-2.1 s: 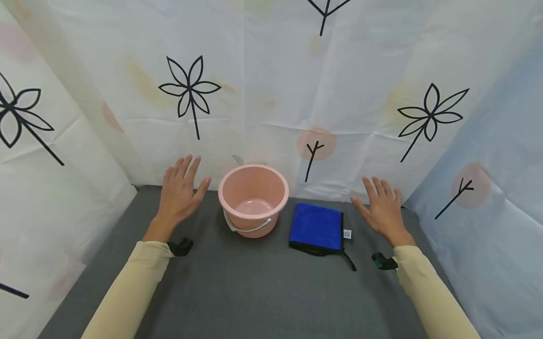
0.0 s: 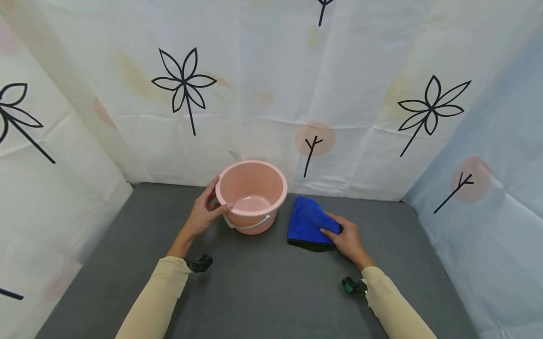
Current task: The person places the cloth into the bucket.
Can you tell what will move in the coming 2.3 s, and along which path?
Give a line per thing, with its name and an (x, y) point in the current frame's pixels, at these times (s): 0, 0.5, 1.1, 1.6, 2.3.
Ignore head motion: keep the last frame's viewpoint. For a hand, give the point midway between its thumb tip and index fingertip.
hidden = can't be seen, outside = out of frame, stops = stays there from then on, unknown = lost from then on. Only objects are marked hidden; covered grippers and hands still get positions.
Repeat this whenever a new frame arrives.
blue cloth with black trim: (312, 223) (315, 203) (283, 169) (251, 185) (246, 196)
right hand: (322, 223) (325, 201) (294, 162) (256, 176) (248, 186)

